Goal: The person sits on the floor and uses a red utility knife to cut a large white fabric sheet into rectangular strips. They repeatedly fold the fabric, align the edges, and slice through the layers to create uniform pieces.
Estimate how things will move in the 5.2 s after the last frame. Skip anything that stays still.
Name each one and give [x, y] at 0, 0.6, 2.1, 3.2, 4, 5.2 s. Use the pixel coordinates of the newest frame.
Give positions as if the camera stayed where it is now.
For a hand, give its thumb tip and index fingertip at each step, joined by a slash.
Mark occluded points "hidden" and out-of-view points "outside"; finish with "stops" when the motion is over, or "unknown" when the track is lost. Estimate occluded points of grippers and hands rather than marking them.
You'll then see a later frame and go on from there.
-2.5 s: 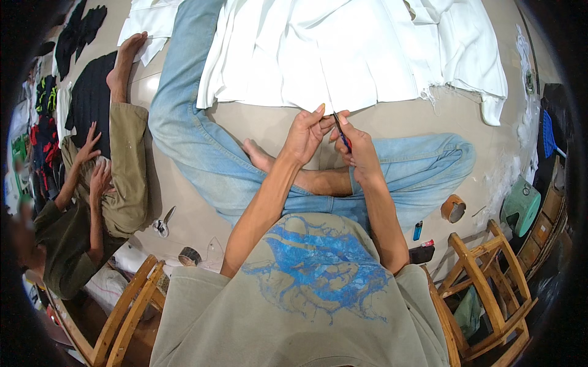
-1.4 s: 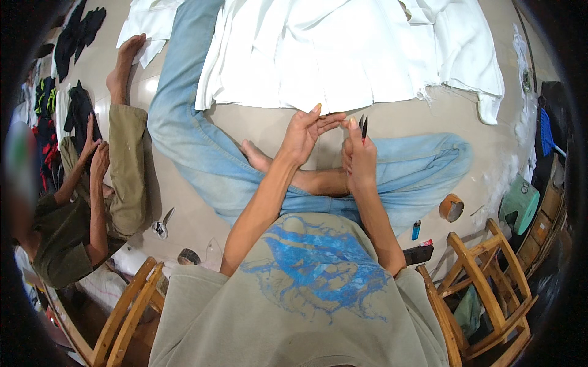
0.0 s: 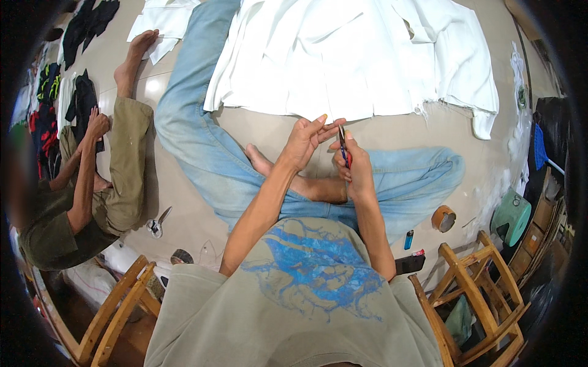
large white fabric sheet with seams: [326, 57] [323, 59] [310, 57] [307, 61] [307, 59] [308, 50]
red-handled thread snips: [345, 149] [341, 143] [342, 119] [312, 139] [314, 158] [330, 138]
left hand: [323, 115]/[333, 124] [323, 114]/[336, 121] [300, 110]/[308, 126] [295, 109]/[312, 113] [293, 108]/[302, 122] [302, 101]/[314, 110]
right hand: [351, 134]/[334, 148] [348, 129]/[333, 146] [324, 112]/[320, 125] [319, 125]/[306, 145] [323, 136]/[307, 156] [329, 123]/[309, 132]

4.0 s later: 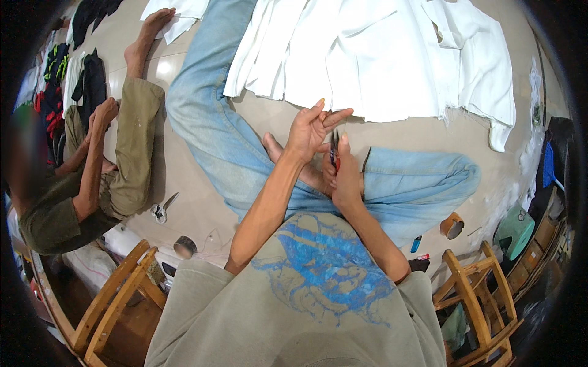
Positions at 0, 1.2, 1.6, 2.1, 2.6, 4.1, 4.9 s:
large white fabric sheet with seams: [335, 50] [336, 40] [333, 37] [331, 43] [332, 44] [358, 69] [322, 60]
red-handled thread snips: [334, 153] [352, 134] [356, 116] [392, 127] [403, 136] [375, 83] [385, 92]
left hand: [316, 99]/[325, 115] [326, 93]/[337, 104] [327, 97]/[333, 104] [291, 86]/[301, 97] [315, 114]/[319, 127] [184, 132]/[181, 112] [241, 86]/[215, 72]
right hand: [347, 132]/[328, 151] [353, 119]/[329, 126] [349, 98]/[344, 107] [386, 108]/[386, 121] [399, 119]/[398, 130] [373, 88]/[380, 74] [381, 91]/[386, 85]

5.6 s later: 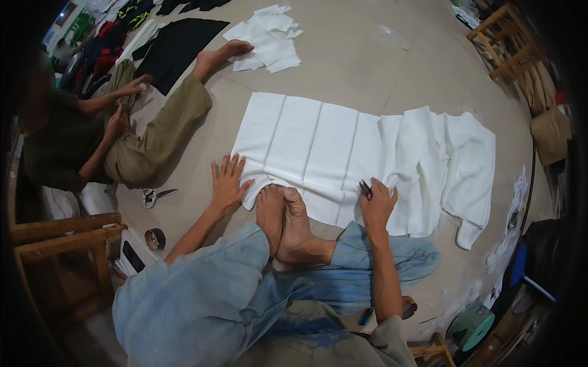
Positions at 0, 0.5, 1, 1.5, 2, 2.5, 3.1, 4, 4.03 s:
large white fabric sheet with seams: [331, 156] [323, 157] [310, 158] [318, 159] [316, 154] [308, 159] [294, 157] stops
red-handled thread snips: [367, 191] [362, 134] [359, 147] [401, 142] [392, 160] [321, 148] [318, 134] stops
left hand: [249, 179]/[243, 158] [308, 127]/[304, 105] [253, 129]/[251, 109] [308, 145]/[314, 124] [270, 135]/[274, 115] [309, 124]/[305, 122] stops
right hand: [365, 196]/[371, 185] [361, 136]/[364, 127] [353, 138]/[353, 137] [393, 136]/[400, 133] [385, 154]/[393, 160] [327, 134]/[309, 145] [321, 122]/[305, 135] [319, 120]/[310, 136] [319, 120]/[311, 136]

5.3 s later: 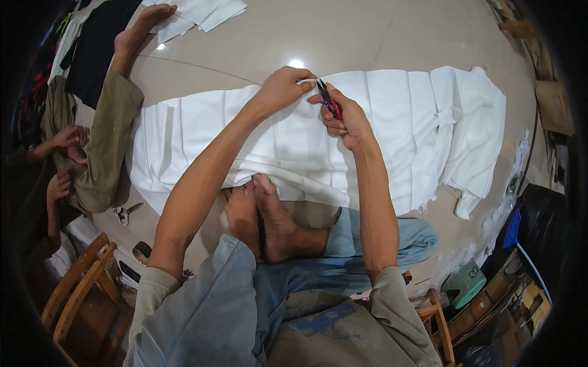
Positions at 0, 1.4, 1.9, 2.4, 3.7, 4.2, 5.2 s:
large white fabric sheet with seams: [289, 138] [300, 140] [316, 137] [314, 139] [331, 142] [332, 138] [263, 137]
red-handled thread snips: [329, 100] [382, 100] [374, 94] [374, 90] [413, 91] [438, 97] [453, 95]
left hand: [312, 85]/[314, 82] [370, 82]/[358, 70] [360, 80]/[354, 76] [360, 81]/[355, 77] [400, 77]/[395, 73] [398, 86]/[400, 55] [157, 108]/[153, 94]
right hand: [332, 84]/[312, 102] [388, 86]/[366, 98] [375, 79]/[359, 96] [373, 74]/[362, 92] [416, 77]/[399, 91] [443, 89]/[426, 101] [451, 91]/[454, 86]

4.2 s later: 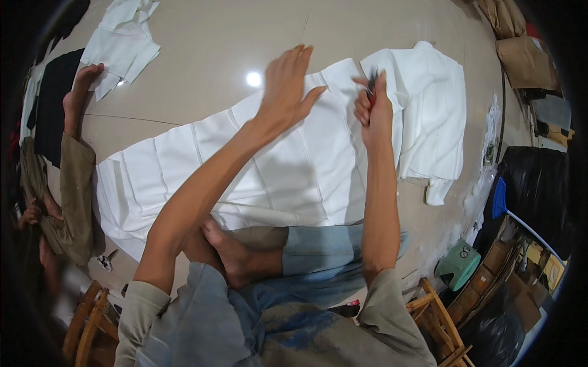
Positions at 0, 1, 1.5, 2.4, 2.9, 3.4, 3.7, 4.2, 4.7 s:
large white fabric sheet with seams: [257, 163] [190, 178] [85, 138] [208, 111] [255, 99] [223, 156] [230, 249] [200, 101] [213, 147]
red-handled thread snips: [371, 87] [387, 82] [521, 192] [438, 70] [404, 158] [460, 161] [487, 167] [476, 126] [371, 124]
left hand: [319, 89]/[315, 54] [104, 166]/[99, 153] [41, 196]/[36, 189] [101, 135]/[96, 129] [99, 163]/[91, 170] [69, 183]/[74, 181] [71, 192]/[77, 190] [97, 195]/[103, 183] [126, 173]/[116, 167]
right hand: [375, 77]/[357, 96] [384, 77]/[386, 71] [511, 176]/[510, 169] [425, 67]/[434, 65] [401, 135]/[395, 154] [458, 141]/[450, 137] [491, 152]/[484, 160] [476, 109]/[470, 113] [367, 122]/[367, 109]

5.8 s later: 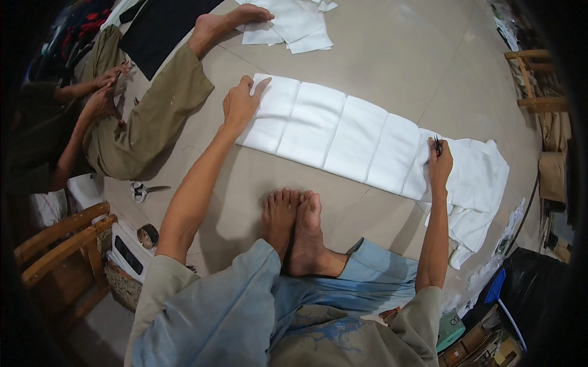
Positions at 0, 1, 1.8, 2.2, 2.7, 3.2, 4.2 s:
large white fabric sheet with seams: [340, 133] [335, 131] [336, 128] [337, 126] [332, 123] [318, 130] [333, 130]
red-handled thread snips: [437, 147] [439, 137] [441, 134] [445, 136] [430, 126] [386, 129] [451, 163]
left hand: [262, 84]/[251, 89] [244, 91]/[237, 100] [254, 84]/[245, 90] [253, 80]/[245, 84] [271, 81]/[262, 64] [256, 111]/[262, 106] [292, 113]/[290, 85]
right hand: [432, 141]/[435, 147] [435, 132]/[439, 136] [438, 131]/[441, 135] [440, 132]/[444, 136] [418, 123]/[428, 114] [384, 131]/[385, 118] [450, 155]/[459, 154]

